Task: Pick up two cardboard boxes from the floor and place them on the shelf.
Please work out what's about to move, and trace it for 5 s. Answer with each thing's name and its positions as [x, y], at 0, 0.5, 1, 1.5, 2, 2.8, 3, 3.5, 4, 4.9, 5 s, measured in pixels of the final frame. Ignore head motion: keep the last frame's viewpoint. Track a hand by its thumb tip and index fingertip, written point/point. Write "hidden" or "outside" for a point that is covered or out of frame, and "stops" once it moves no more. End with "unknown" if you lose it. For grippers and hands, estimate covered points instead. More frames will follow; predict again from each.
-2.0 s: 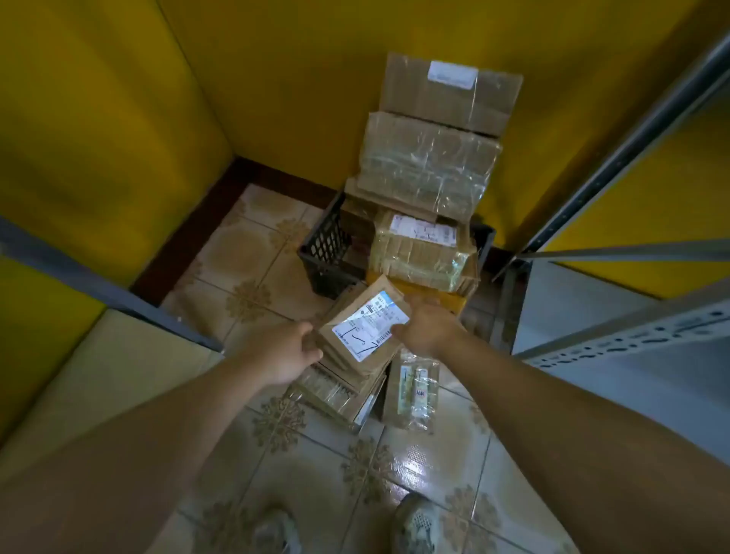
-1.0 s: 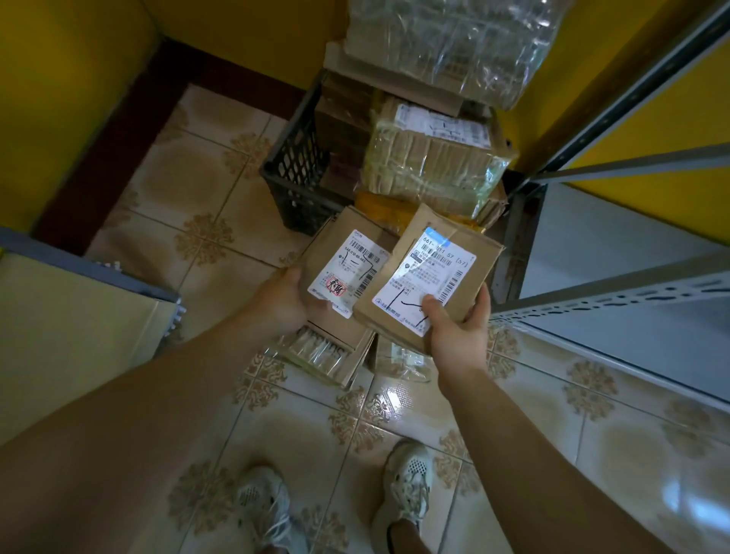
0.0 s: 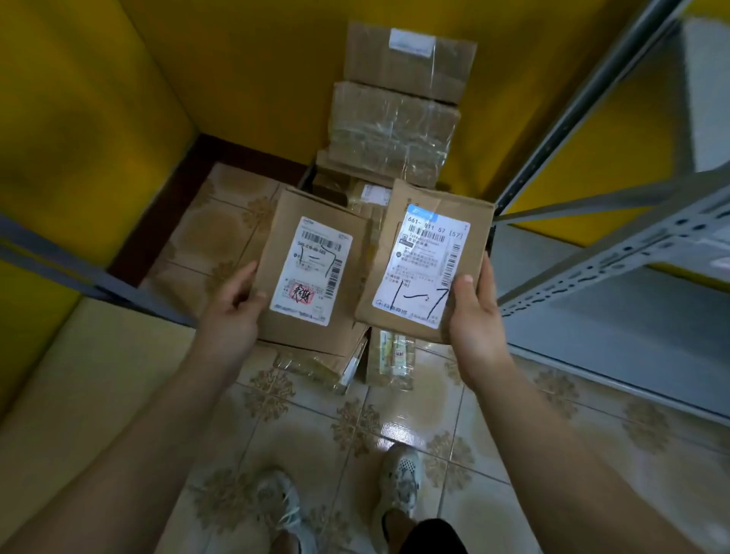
cardboard box with blue-cornered label: [424, 263] hidden hidden hidden hidden hidden hidden hidden hidden outside outside
flat cardboard box with red-stamped label: [310, 271] hidden hidden hidden hidden hidden hidden hidden hidden outside outside

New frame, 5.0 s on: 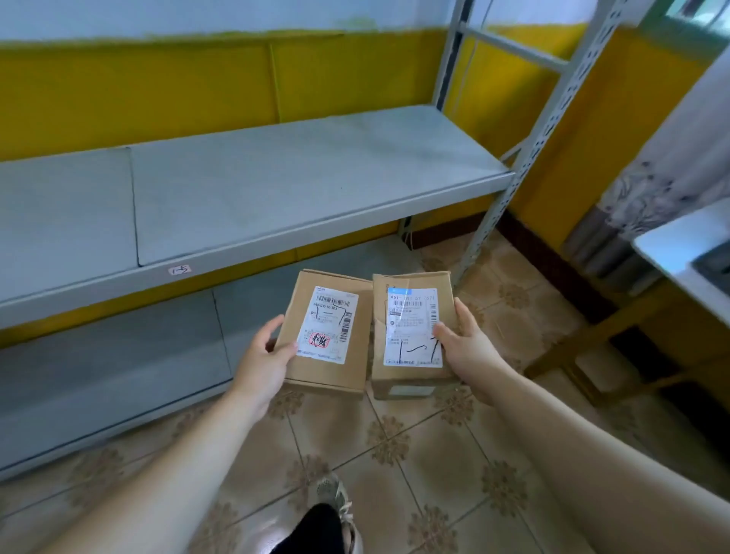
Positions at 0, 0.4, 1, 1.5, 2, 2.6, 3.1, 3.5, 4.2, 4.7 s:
cardboard box with blue-cornered label: [413, 329] [386, 299] [330, 376] [310, 393] [296, 372] [292, 328] [300, 309] [298, 310] [293, 311] [265, 324]
flat cardboard box with red-stamped label: [326, 330] [330, 298] [295, 400] [281, 423] [255, 406] [246, 353] [261, 328] [262, 323] [252, 291] [250, 293]
left hand: [295, 342]/[286, 313] [305, 323]/[294, 303] [281, 424]/[267, 413] [266, 440]/[252, 433] [236, 419]/[221, 409] [228, 359]/[218, 345] [242, 334]/[234, 323] [275, 342]/[258, 324] [237, 305]/[236, 290] [227, 358]/[208, 351]
right hand: [435, 321]/[455, 294] [403, 284]/[411, 265] [340, 366]/[336, 351] [318, 387]/[314, 373] [306, 367]/[306, 351] [300, 324]/[307, 308] [310, 304]/[320, 295] [297, 319]/[300, 303] [296, 329]/[291, 314] [254, 346]/[249, 324]

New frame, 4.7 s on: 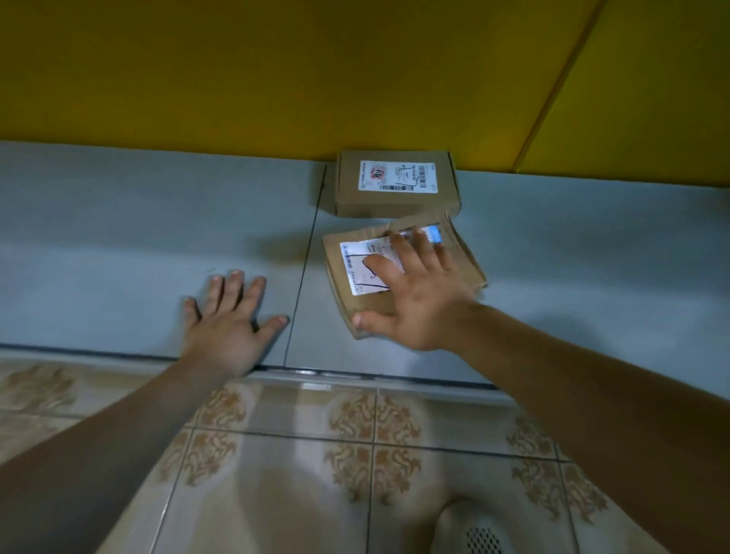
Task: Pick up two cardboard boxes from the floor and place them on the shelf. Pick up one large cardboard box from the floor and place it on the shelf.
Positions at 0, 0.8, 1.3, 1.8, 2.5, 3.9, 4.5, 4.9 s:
cardboard box with blue-cornered label: [401, 270] [379, 282] [375, 290] stops
right hand: [353, 315]/[364, 252] [321, 281]/[349, 226] [364, 199]/[375, 166] [328, 232]/[342, 185] [325, 314]/[342, 245] unknown

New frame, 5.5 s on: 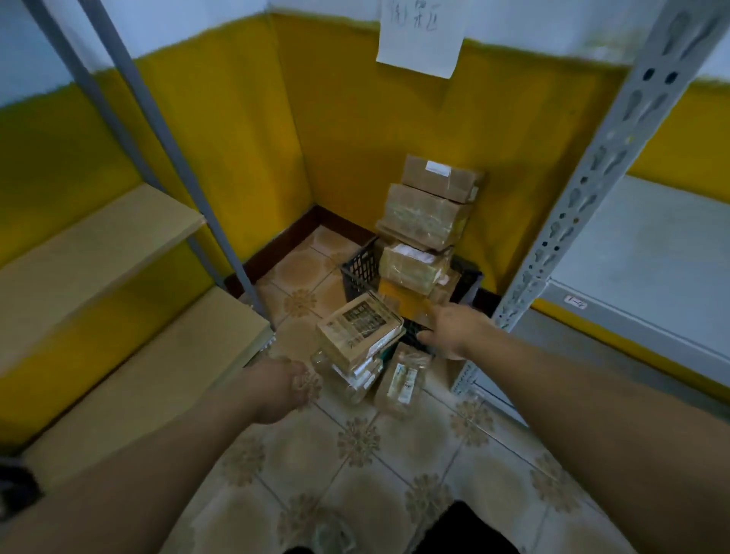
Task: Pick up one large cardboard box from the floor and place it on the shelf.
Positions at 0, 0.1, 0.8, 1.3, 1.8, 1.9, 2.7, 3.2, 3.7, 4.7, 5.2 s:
large taped cardboard box with dark print: [359, 328] [359, 328] [358, 328] [359, 329] [354, 249] [345, 230] [345, 242] [332, 379] outside hidden hidden
left hand: [311, 390]/[307, 361] [301, 361]/[299, 337] [343, 310]/[338, 296] [337, 322]/[340, 304] [312, 240]/[310, 202] [296, 223]/[292, 176] [196, 277]/[259, 144] unknown
right hand: [415, 330]/[429, 315] [409, 323]/[423, 311] [380, 311]/[401, 302] [370, 310]/[399, 306] [365, 230]/[408, 224] [360, 210]/[404, 200] [484, 177]/[533, 173] unknown

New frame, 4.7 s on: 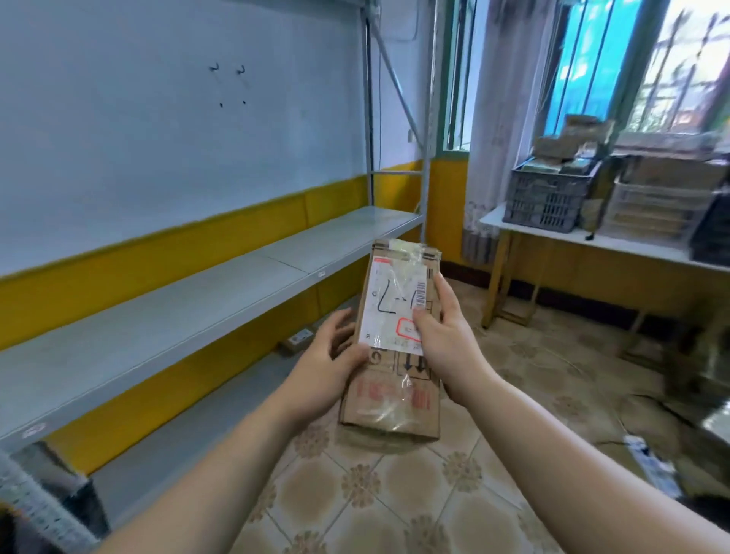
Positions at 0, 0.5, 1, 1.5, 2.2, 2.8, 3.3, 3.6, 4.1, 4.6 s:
large taped cardboard box with dark print: [394, 340] [411, 270] [465, 227] [448, 210] [409, 236] [376, 287] [360, 314] [360, 313] [339, 310] [335, 304]
left hand: [367, 338]/[356, 306] [402, 257]/[385, 257] [443, 227]/[431, 227] [420, 205]/[416, 202] [392, 235]/[382, 234] [368, 292]/[355, 286] [351, 318]/[339, 314] [339, 335]/[326, 334] [334, 344]/[325, 334] [334, 344]/[325, 334]
right hand: [416, 303]/[436, 267] [443, 249]/[440, 240] [482, 205]/[495, 212] [468, 182]/[478, 181] [416, 223]/[422, 215] [385, 284]/[376, 274] [367, 310]/[360, 299] [361, 321]/[351, 305] [338, 314]/[330, 302] [335, 308]/[328, 298]

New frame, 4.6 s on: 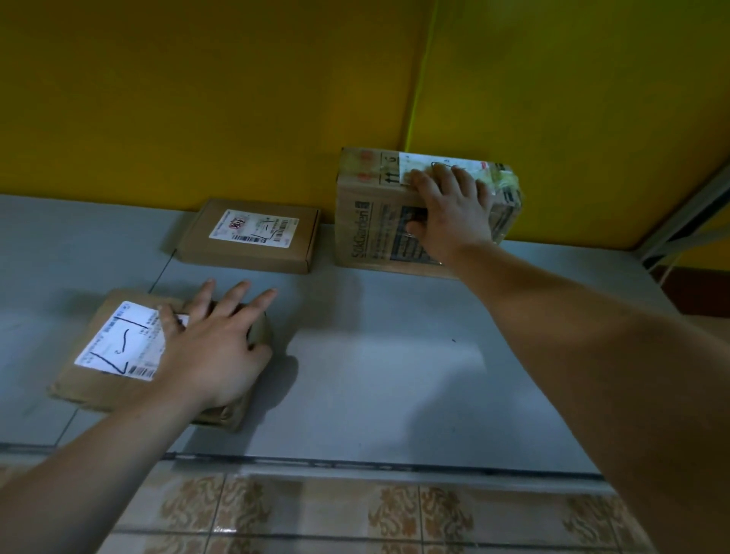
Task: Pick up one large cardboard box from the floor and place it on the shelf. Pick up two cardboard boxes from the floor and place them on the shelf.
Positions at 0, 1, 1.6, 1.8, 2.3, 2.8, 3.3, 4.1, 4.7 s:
large taped cardboard box with dark print: [424, 212] [425, 207] [423, 204] [433, 190] [433, 190] [433, 190] hidden hidden hidden
left hand: [264, 335]/[268, 276] [273, 327]/[271, 271] [274, 325]/[274, 275] [291, 321]/[279, 268] outside/[96, 223] unknown
right hand: [410, 222]/[414, 172] [405, 216]/[421, 165] [397, 205]/[415, 154] [409, 225]/[428, 159] [324, 230]/[359, 112] unknown

